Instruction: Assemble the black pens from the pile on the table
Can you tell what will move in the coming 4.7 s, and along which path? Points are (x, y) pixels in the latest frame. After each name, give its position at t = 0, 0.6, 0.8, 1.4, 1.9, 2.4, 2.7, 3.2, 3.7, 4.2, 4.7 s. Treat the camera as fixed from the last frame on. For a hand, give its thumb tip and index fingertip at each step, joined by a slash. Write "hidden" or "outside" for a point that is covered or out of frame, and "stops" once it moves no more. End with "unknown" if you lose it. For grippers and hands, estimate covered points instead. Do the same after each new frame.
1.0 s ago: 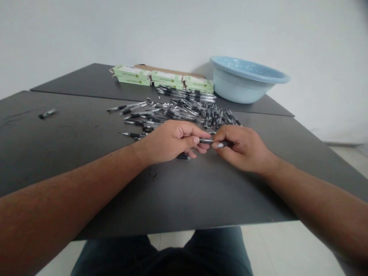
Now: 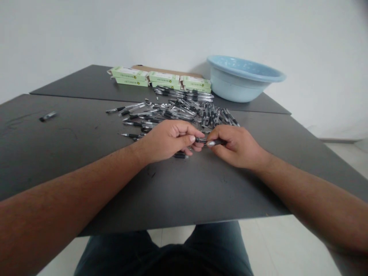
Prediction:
black gel pen: (205, 141) (203, 140) (204, 140) (204, 141) (204, 139) (209, 127) (209, 130) (209, 132) stops
left hand: (201, 141)/(203, 139) (200, 141)/(203, 138) (201, 143)/(202, 138) (197, 143)/(201, 139) (195, 141)/(198, 136) (191, 131)/(191, 127) (191, 131)/(192, 127) (192, 135)/(197, 130) (192, 136)/(197, 133) (192, 137)/(197, 133) (190, 132)/(193, 130)
right hand: (212, 145)/(210, 146) (212, 144)/(209, 145) (212, 144)/(208, 146) (211, 145)/(207, 146) (211, 144)/(207, 142) (216, 131)/(212, 131) (215, 132)/(210, 132) (212, 136)/(206, 134) (211, 137)/(203, 137) (210, 138)/(203, 137) (211, 136)/(208, 136)

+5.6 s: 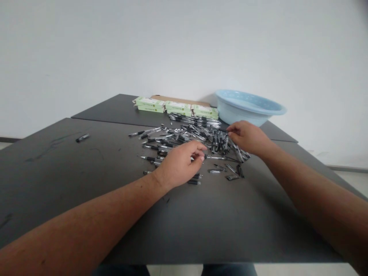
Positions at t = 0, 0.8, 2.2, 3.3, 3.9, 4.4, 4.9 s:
black gel pen: (228, 133) (211, 111) hidden hidden hidden hidden hidden
clear pen barrel with black grip: (191, 182) (191, 182) (191, 182) (191, 182) (197, 181) (214, 166) (246, 142)
left hand: (201, 158)/(206, 151) (201, 160)/(207, 157) (202, 158)/(205, 153) (190, 173)/(188, 174) (192, 183)/(192, 184) (210, 165)/(209, 161) (196, 148)/(197, 146)
right hand: (230, 133)/(227, 132) (212, 113)/(211, 112) (240, 159)/(234, 158) (239, 153)/(234, 151) (239, 154)/(233, 151) (220, 181)/(213, 150) (240, 149)/(235, 147)

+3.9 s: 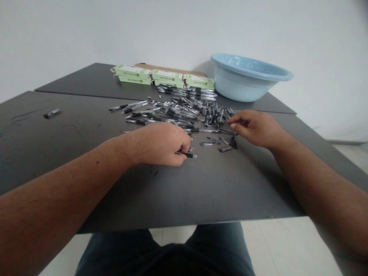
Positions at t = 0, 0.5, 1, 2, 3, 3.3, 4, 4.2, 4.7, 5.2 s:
clear pen barrel with black grip: (185, 154) (202, 136) (241, 111) (234, 128) (243, 111) (247, 116) (237, 132) (235, 123) (236, 116) (231, 120)
thin black ink refill: (227, 132) (227, 132) (227, 132) (224, 132) (234, 101) (244, 116) (230, 133) (218, 124) hidden hidden
left hand: (179, 156)/(180, 157) (198, 135)/(198, 131) (184, 118)/(185, 116) (185, 123)/(186, 120) (188, 129)/(188, 126) (193, 132)/(196, 128) (200, 142)/(200, 143) (191, 133)/(191, 133) (176, 124)/(176, 125) (179, 127)/(178, 128)
right hand: (233, 126)/(227, 124) (209, 152)/(202, 119) (234, 120)/(228, 119) (228, 131)/(230, 132) (235, 118)/(237, 120) (228, 125)/(232, 123) (211, 140)/(215, 138) (221, 136)/(221, 122) (239, 114)/(236, 119) (235, 118)/(231, 120)

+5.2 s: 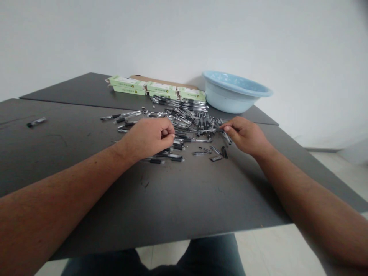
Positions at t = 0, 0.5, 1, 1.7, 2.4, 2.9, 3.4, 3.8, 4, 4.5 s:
clear pen barrel with black grip: (221, 130) (221, 131) (221, 132) (220, 132) (213, 137) (203, 142) (202, 143) (203, 144) stops
left hand: (172, 137)/(170, 137) (172, 138)/(170, 138) (172, 138)/(170, 139) (172, 139)/(171, 139) (179, 141)/(179, 141) (184, 146)/(184, 144) stops
right hand: (225, 128)/(221, 130) (223, 129)/(220, 131) (222, 130)/(219, 132) (222, 130)/(219, 132) (217, 138)/(210, 135) (209, 144)/(201, 142) (207, 145)/(200, 141) (206, 148)/(204, 146) stops

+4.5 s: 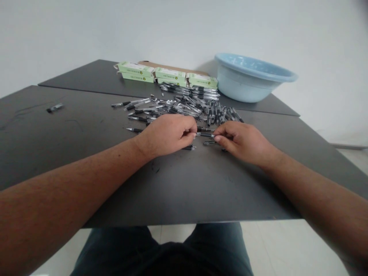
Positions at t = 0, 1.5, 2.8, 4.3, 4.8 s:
clear pen barrel with black grip: (213, 136) (219, 130) (230, 118) (196, 132) (197, 133)
left hand: (192, 134)/(192, 135) (182, 119)/(184, 117) (169, 112)/(173, 112) (199, 126)/(200, 126) (201, 128)/(201, 130)
right hand: (217, 138)/(214, 139) (222, 131)/(220, 133) (232, 120)/(230, 123) unknown

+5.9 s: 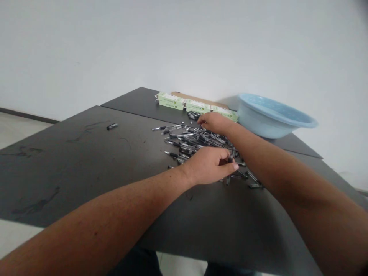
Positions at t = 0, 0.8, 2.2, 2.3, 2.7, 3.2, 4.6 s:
clear pen barrel with black grip: (231, 166) (230, 166) (230, 163) (228, 159) (229, 159) (227, 160) (225, 153)
left hand: (238, 167)/(233, 170) (237, 168)/(232, 171) (235, 162)/(232, 165) (234, 157)/(230, 160) (233, 155)/(229, 159) (233, 156)/(230, 159) (232, 154)/(223, 161)
right hand: (204, 126)/(197, 125) (202, 130)/(195, 129) (214, 129)/(210, 128) (224, 135)/(219, 133) (239, 169)/(232, 168) (239, 145)/(232, 144) (194, 131)/(191, 130)

